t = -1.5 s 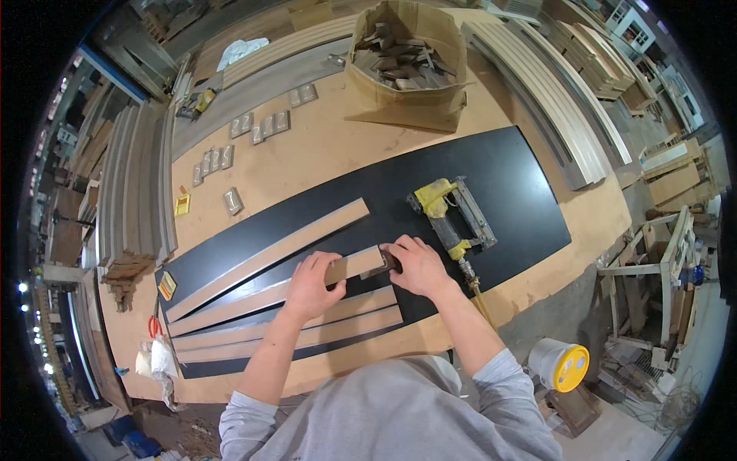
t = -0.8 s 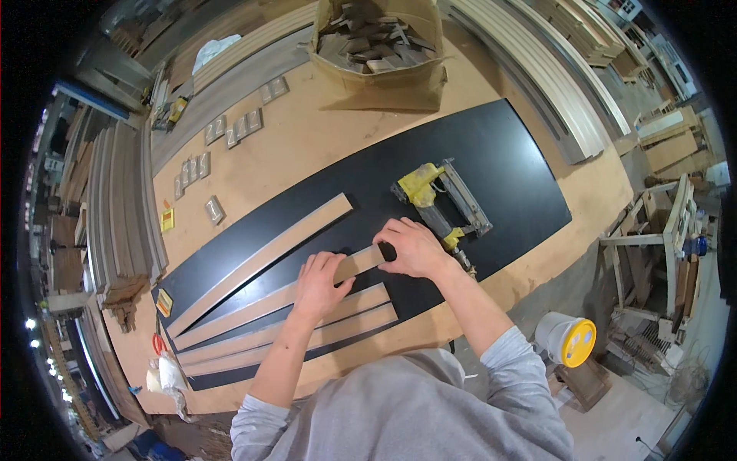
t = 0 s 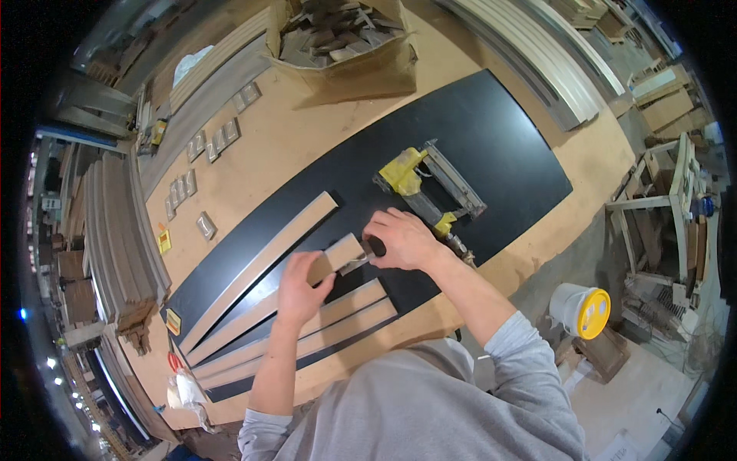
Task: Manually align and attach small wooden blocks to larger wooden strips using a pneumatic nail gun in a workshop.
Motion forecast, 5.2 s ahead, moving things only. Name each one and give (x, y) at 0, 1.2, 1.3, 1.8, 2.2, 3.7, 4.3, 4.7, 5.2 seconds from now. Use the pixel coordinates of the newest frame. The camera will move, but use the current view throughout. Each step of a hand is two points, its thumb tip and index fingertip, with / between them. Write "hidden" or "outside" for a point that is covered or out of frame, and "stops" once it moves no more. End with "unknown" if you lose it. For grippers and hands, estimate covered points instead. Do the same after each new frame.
yellow pneumatic nail gun: (426, 189) (426, 189) (426, 189) (426, 189) (426, 189) (426, 189) (419, 180) (424, 190) (386, 245)
small wooden block with glue: (358, 262) (375, 246) (375, 246) (375, 245) (370, 246) (375, 244) hidden hidden hidden
left hand: (331, 278)/(321, 256) (341, 281)/(333, 256) (340, 281)/(333, 256) (341, 279)/(334, 255) (347, 277)/(338, 253) (352, 272)/(344, 248) (359, 270)/(348, 247) (362, 269)/(351, 248) (367, 267)/(357, 247)
right hand: (377, 259)/(371, 240) (378, 258)/(370, 237) (379, 258)/(370, 237) (380, 257)/(370, 236) (376, 257)/(368, 238) (382, 256)/(369, 237) (405, 200)/(407, 163) (423, 200)/(420, 145) (384, 256)/(367, 223)

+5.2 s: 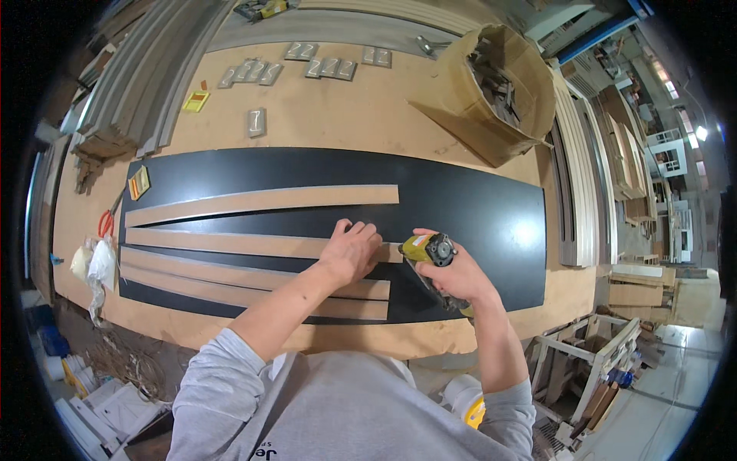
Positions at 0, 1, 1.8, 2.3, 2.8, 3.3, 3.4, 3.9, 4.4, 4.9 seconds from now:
yellow pneumatic nail gun: (433, 260) (440, 268) (409, 261) (413, 264) (461, 247) (461, 252) stops
long tan wooden strip: (256, 244) (250, 245) (244, 244) (243, 244) (254, 243) (270, 232) stops
long tan wooden strip: (248, 278) (248, 278) (248, 278) (248, 278) (248, 278) (248, 278) (248, 278) (248, 278) (248, 278) (257, 263)
small wooden block with glue: (257, 122) (257, 122) (257, 122) (257, 122) (257, 122) (257, 122) (257, 122) (320, 163) (397, 287) (408, 284)
left hand: (371, 265)/(375, 244) (369, 263)/(373, 243) (366, 262)/(366, 242) (365, 263)/(365, 242) (365, 264)/(365, 239) (334, 203)/(326, 184) (288, 155)/(272, 144) (311, 183)/(308, 159) (362, 297)/(367, 272) (347, 275)/(354, 253)
right hand: (418, 267)/(415, 233) (419, 272)/(422, 234) (384, 271)/(387, 232) (390, 272)/(396, 235) (437, 255)/(460, 224) (446, 258)/(464, 232) (443, 256)/(462, 231) (440, 262)/(462, 236) (405, 304)/(416, 286) (416, 297)/(426, 280)

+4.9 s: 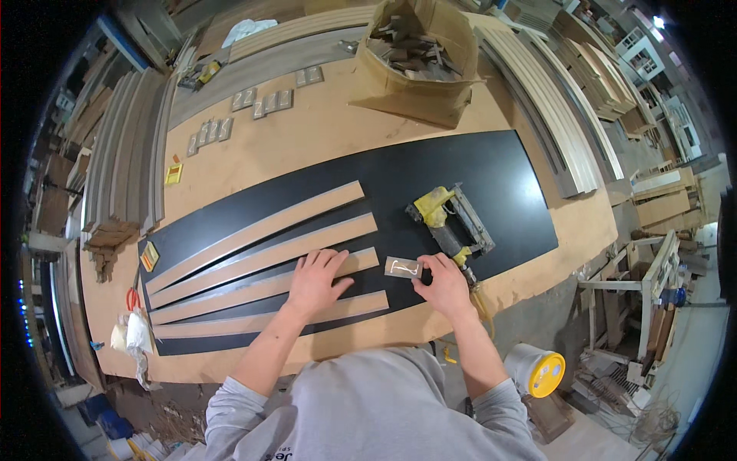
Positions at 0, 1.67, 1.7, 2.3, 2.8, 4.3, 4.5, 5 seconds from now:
long tan wooden strip: (260, 289) (257, 283) (257, 283) (266, 284) (275, 286) (266, 276) (266, 275) (276, 284)
small wooden block with glue: (403, 269) (378, 273) (378, 271) (382, 264) (401, 258) (377, 258) (376, 260) (397, 253)
left hand: (344, 278)/(344, 255) (360, 250)/(361, 260) (360, 248)/(361, 258) (355, 272)/(351, 245) (367, 277)/(368, 251) (350, 260)/(348, 234) (351, 264)/(349, 238) (362, 273)/(360, 250)
right hand: (419, 279)/(423, 260) (394, 290)/(401, 268) (394, 289)/(401, 268) (397, 273)/(399, 247) (395, 271)/(394, 246) stops

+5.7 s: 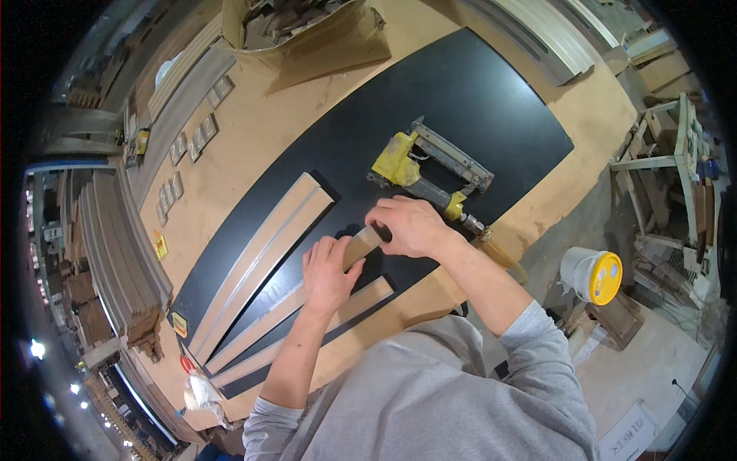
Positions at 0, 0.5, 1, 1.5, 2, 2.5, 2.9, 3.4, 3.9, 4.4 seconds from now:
yellow pneumatic nail gun: (428, 171) (428, 171) (428, 171) (428, 171) (415, 170) (407, 227) (406, 227) (414, 237) (425, 242) (381, 245)
left hand: (360, 264)/(349, 240) (357, 268)/(346, 242) (358, 267)/(346, 241) (364, 262)/(351, 238) (373, 256)/(358, 234) (377, 254)/(363, 232) (376, 254)/(363, 234) (375, 253)/(362, 233) (369, 257)/(352, 243) (373, 258)/(353, 240)
right hand: (387, 243)/(377, 226) (380, 262)/(380, 239) (379, 259)/(379, 235) (400, 227)/(398, 206) (420, 188)/(405, 132) (395, 246)/(379, 212) (393, 247)/(380, 208) (400, 257)/(386, 214) (412, 261)/(394, 218) (372, 269)/(355, 232)

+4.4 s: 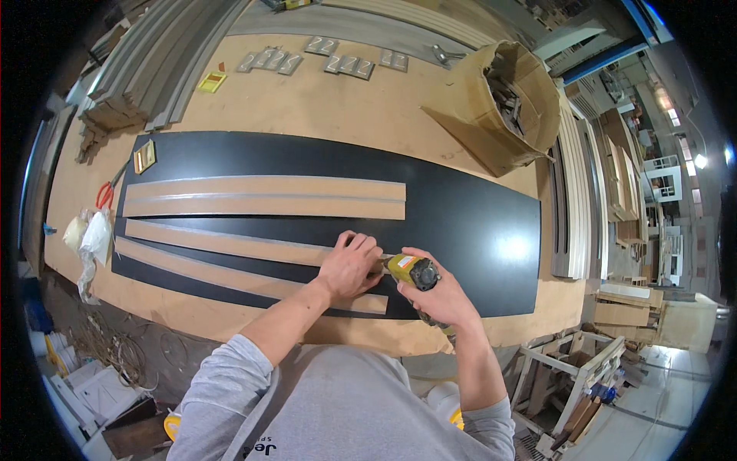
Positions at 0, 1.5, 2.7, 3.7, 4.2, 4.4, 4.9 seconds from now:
yellow pneumatic nail gun: (415, 277) (464, 264) stops
long tan wooden strip: (256, 248) (260, 259) (253, 242) (231, 239) stops
small wooden block with glue: (246, 61) (246, 61) (246, 61) (246, 61) (246, 61) (257, 67) (285, 122)
left hand: (377, 277)/(378, 253) (372, 288)/(371, 273) (352, 264)/(368, 248) (276, 155)/(277, 137) (265, 81)/(244, 61) (267, 83)/(251, 60) (281, 117)/(274, 88)
right hand: (401, 287)/(404, 253) (396, 296)/(399, 269) (407, 301)/(419, 288) (399, 317)/(419, 307) (396, 322)/(418, 315) (396, 325)/(416, 318) (408, 323)/(427, 316)

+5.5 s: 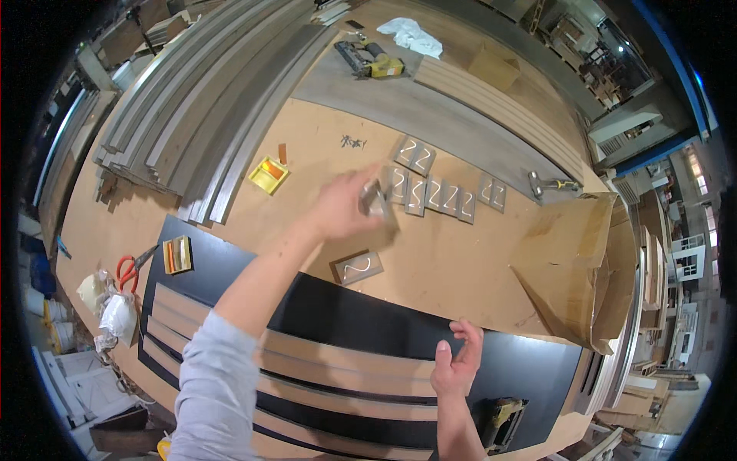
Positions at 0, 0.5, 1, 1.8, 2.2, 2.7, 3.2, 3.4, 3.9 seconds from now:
small wooden block with glue: (357, 267) (361, 265) (367, 262) (369, 259) (369, 260) (369, 261) (367, 260) (369, 260) (375, 255)
small wooden block with glue: (378, 205) (412, 274) stops
left hand: (379, 226)/(377, 170) (355, 291)/(348, 254) (356, 283)/(345, 261) (357, 282)/(346, 260) (358, 283)/(348, 259) (358, 283)/(347, 261) (356, 281)/(347, 259) (359, 283)/(348, 260) (370, 281)/(358, 250)
right hand: (441, 343)/(461, 320) (438, 357)/(453, 337) (362, 291)/(373, 261) (361, 291)/(361, 268) (366, 294)/(364, 270) (382, 290)/(379, 263) (379, 294)/(383, 264) (385, 292)/(390, 262) (404, 343)/(404, 319)

